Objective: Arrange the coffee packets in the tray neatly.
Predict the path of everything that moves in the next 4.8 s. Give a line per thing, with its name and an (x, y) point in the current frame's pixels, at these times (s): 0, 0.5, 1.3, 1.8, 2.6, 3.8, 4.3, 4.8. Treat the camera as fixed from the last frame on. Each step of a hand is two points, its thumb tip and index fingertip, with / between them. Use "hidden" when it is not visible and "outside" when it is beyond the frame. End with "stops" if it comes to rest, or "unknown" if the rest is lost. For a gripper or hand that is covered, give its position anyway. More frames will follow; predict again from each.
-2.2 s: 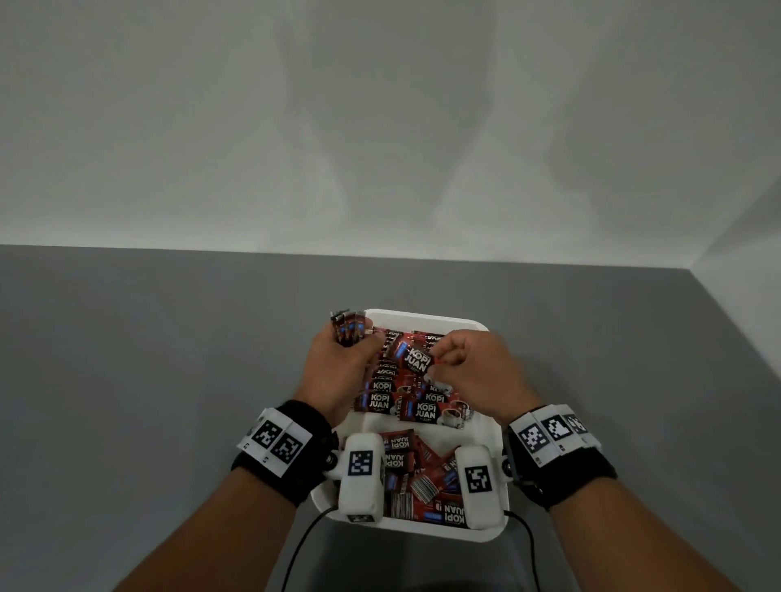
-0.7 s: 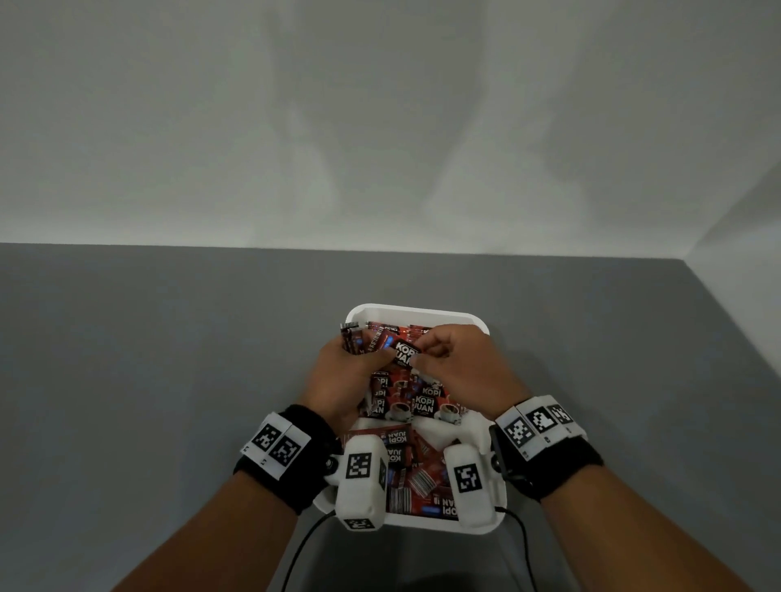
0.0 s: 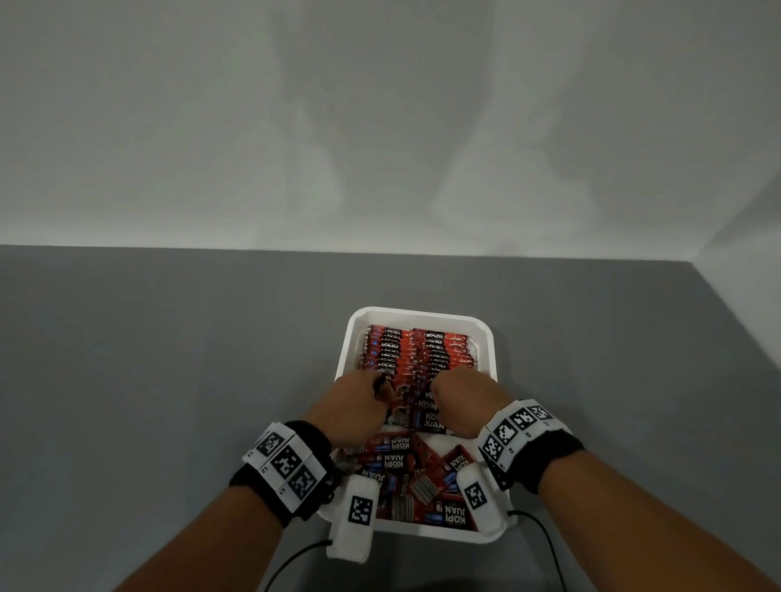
small bunch of red coffee packets: (382, 389) (397, 422) (380, 370) (363, 352) (333, 363) hidden hidden hidden
red Kopi Juan coffee packet: hidden hidden hidden (396, 362) (381, 409) stops
left hand: (381, 396)/(391, 403) (380, 433)/(396, 426) (402, 368)/(413, 371) (391, 341)/(402, 345) (343, 364)/(354, 352) (384, 434)/(393, 433) (384, 450)/(391, 453) (399, 375)/(406, 369)
right hand: (452, 403)/(450, 407) (437, 443)/(440, 438) (421, 394)/(419, 386) (404, 370)/(406, 355) (400, 405)/(395, 406) (445, 404)/(444, 410) (448, 402)/(447, 406) (406, 386)/(407, 378)

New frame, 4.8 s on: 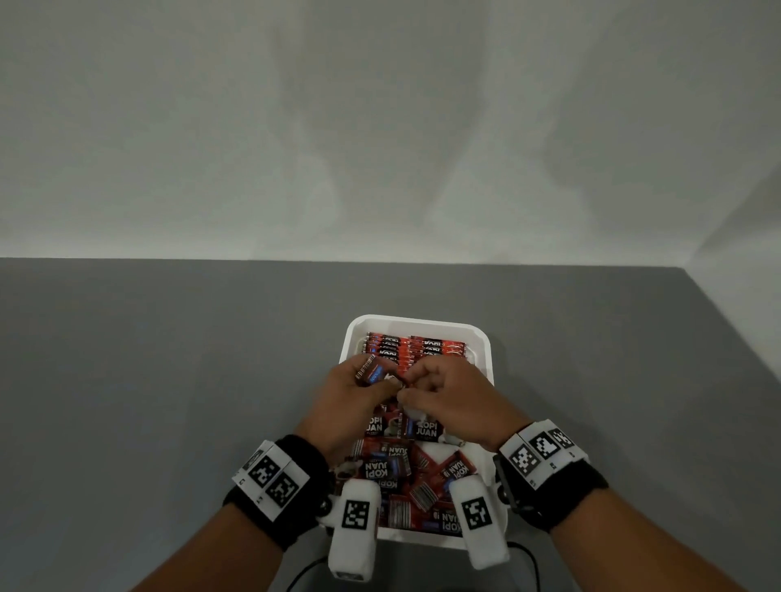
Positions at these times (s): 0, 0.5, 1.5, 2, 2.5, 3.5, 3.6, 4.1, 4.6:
red Kopi Juan coffee packet: (387, 378) (401, 399) (430, 430) stops
large bunch of red coffee packets: hidden hidden hidden hidden hidden (392, 417) (400, 418) (402, 424) (388, 392)
left hand: (395, 386)/(403, 380) (360, 379)/(362, 375) (386, 465)/(403, 427) (395, 469)/(407, 416) (403, 481)/(404, 434) (393, 394)/(406, 386) (398, 393)/(410, 382) (406, 392)/(421, 381) (404, 375)/(422, 383)
right hand: (403, 397)/(404, 388) (419, 400)/(414, 396) (422, 462)/(427, 462) (415, 468)/(422, 439) (432, 488)/(429, 461) (429, 404)/(421, 404) (411, 410)/(404, 403) (405, 416)/(379, 392) (385, 429)/(394, 360)

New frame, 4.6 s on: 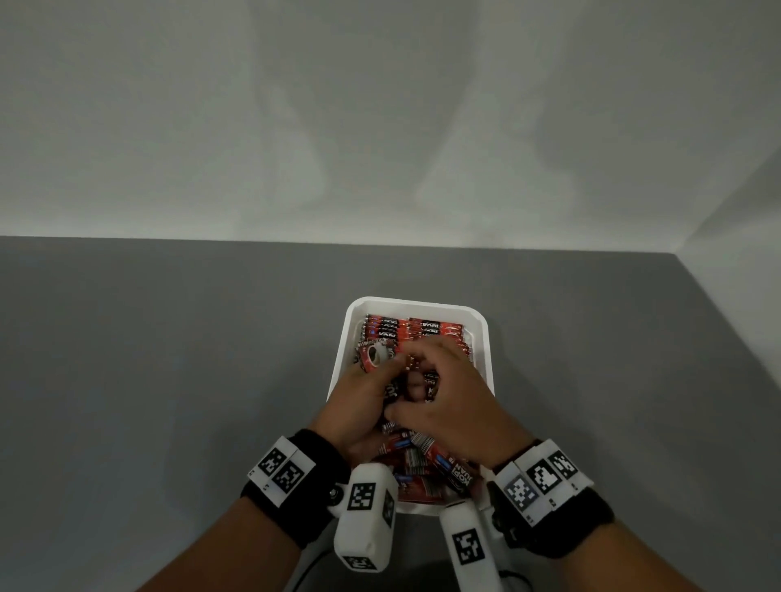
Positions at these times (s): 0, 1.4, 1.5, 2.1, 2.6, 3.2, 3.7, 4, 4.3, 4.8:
large bunch of red coffee packets: (390, 372) (399, 360) (398, 361) (360, 345) (396, 366) (360, 350) (407, 360) (401, 361) (390, 357) (396, 367)
red Kopi Juan coffee packet: hidden (410, 347) (429, 352) (421, 345) (466, 348) (471, 348) (468, 339) (473, 344) (480, 340) (466, 340)
left hand: (406, 356)/(424, 364) (407, 358)/(421, 356) (419, 362)/(429, 363) (395, 353)/(391, 350) (411, 369)/(430, 361) (400, 365)/(396, 352) (441, 379)/(437, 370) (410, 356)/(433, 362) (420, 368)/(422, 370) (404, 380)/(426, 368)
right hand: (389, 408)/(397, 341) (430, 342)/(424, 350) (437, 325)/(432, 346) (444, 363)/(451, 345) (438, 340)/(433, 332) (439, 368)/(446, 358) (423, 335)/(420, 342) (444, 327)/(442, 338) (442, 334)/(453, 344) (437, 350)/(429, 343)

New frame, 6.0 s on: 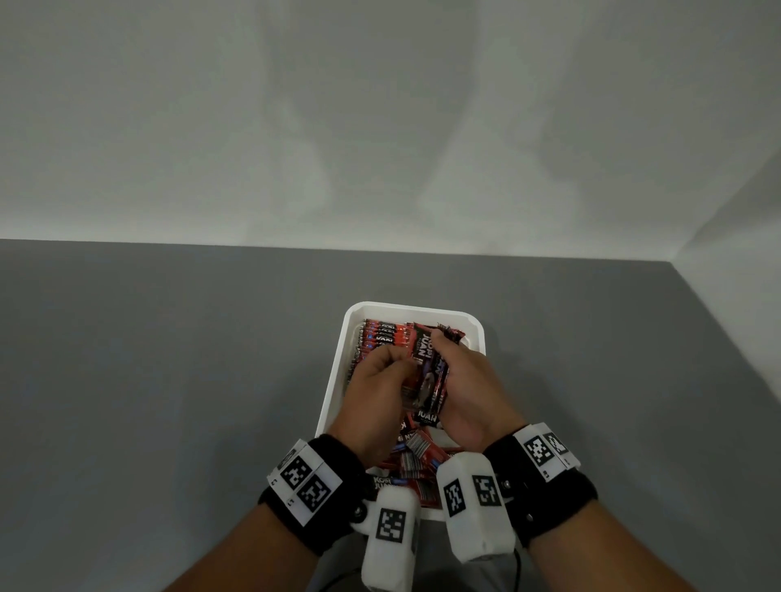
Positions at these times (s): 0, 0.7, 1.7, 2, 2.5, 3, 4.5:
large bunch of red coffee packets: (428, 375) (462, 358) (411, 356) (387, 360) (403, 370) (396, 421) (392, 460)
left hand: (411, 364)/(423, 366) (414, 363)/(409, 340) (437, 342)/(453, 346) (405, 335)/(418, 339) (431, 373)/(444, 367) (385, 439)/(394, 435) (405, 511)/(403, 459)
right hand: (433, 334)/(407, 334) (432, 332)/(416, 337) (404, 393)/(416, 312) (398, 415)/(416, 300) (399, 430)/(387, 308) (423, 485)/(420, 443) (422, 509)/(405, 445)

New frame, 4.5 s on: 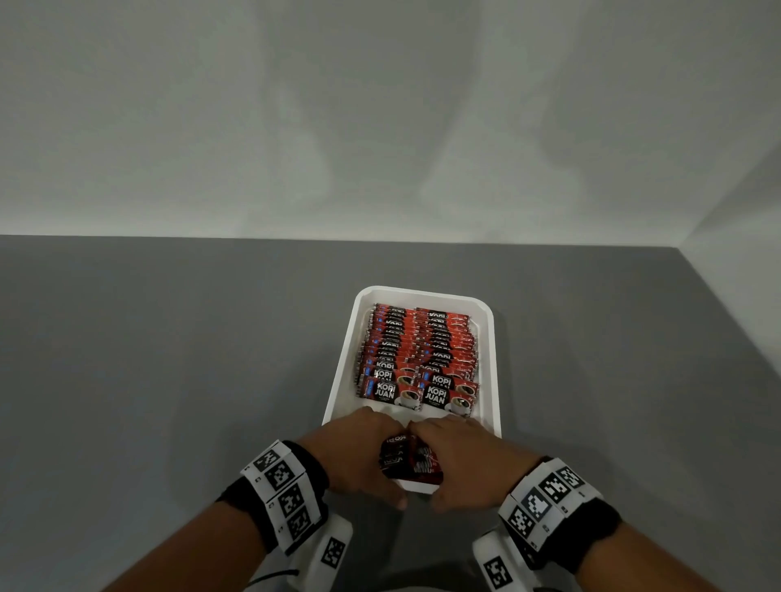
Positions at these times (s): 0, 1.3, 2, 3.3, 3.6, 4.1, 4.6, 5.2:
large bunch of red coffee packets: (394, 453) (399, 422) (376, 374) (397, 397) (402, 417) (400, 417) (398, 409) (359, 347)
left hand: (407, 503)/(405, 452) (389, 437)/(408, 406) (387, 380)/(406, 372) (395, 416)/(402, 413) (391, 437)/(402, 414) (391, 438)/(401, 402) (397, 431)/(407, 399) (391, 345)/(394, 343)
right hand: (425, 501)/(407, 438) (449, 420)/(436, 413) (428, 382)/(424, 371) (451, 392)/(443, 396) (429, 426)/(435, 426) (418, 422)/(426, 408) (419, 416)/(427, 405) (407, 381)/(410, 365)

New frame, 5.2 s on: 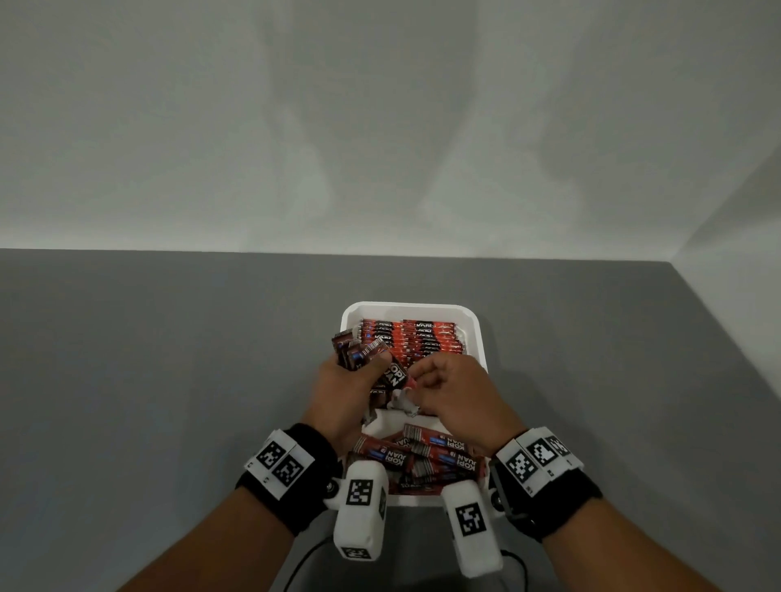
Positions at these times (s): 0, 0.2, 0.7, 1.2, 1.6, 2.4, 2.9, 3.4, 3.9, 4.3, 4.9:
large bunch of red coffee packets: (356, 359) (353, 360) (322, 376) (342, 375) (357, 359) (355, 368) (346, 375) (371, 385) (372, 384) (351, 371) (334, 375)
red Kopi Juan coffee packet: (393, 376) (395, 376) (379, 406) (383, 409) (387, 406) hidden hidden hidden hidden hidden hidden
red Kopi Juan coffee packet: hidden hidden hidden hidden (405, 370) (411, 384) (425, 411) (436, 412) (436, 412) (436, 412) hidden
red Kopi Juan coffee packet: hidden hidden hidden hidden hidden hidden hidden hidden hidden (393, 385) (375, 415)
left hand: (388, 357)/(391, 354) (382, 360)/(386, 359) (334, 387)/(347, 368) (360, 386)/(370, 373) (396, 364)/(397, 356) (383, 376)/(386, 372) (355, 388)/(371, 379) (384, 392)/(392, 376) (383, 392)/(390, 377) (384, 388)/(382, 374) (338, 387)/(353, 377)
right hand: (404, 393)/(407, 376) (410, 381)/(406, 378) (398, 400)/(386, 402) (402, 389)/(395, 390) (414, 383)/(417, 371) (424, 378)/(418, 377) (449, 395)/(436, 399) (438, 433)/(443, 444) (431, 428)/(442, 436) (411, 391)/(412, 385) (395, 412)/(388, 413)

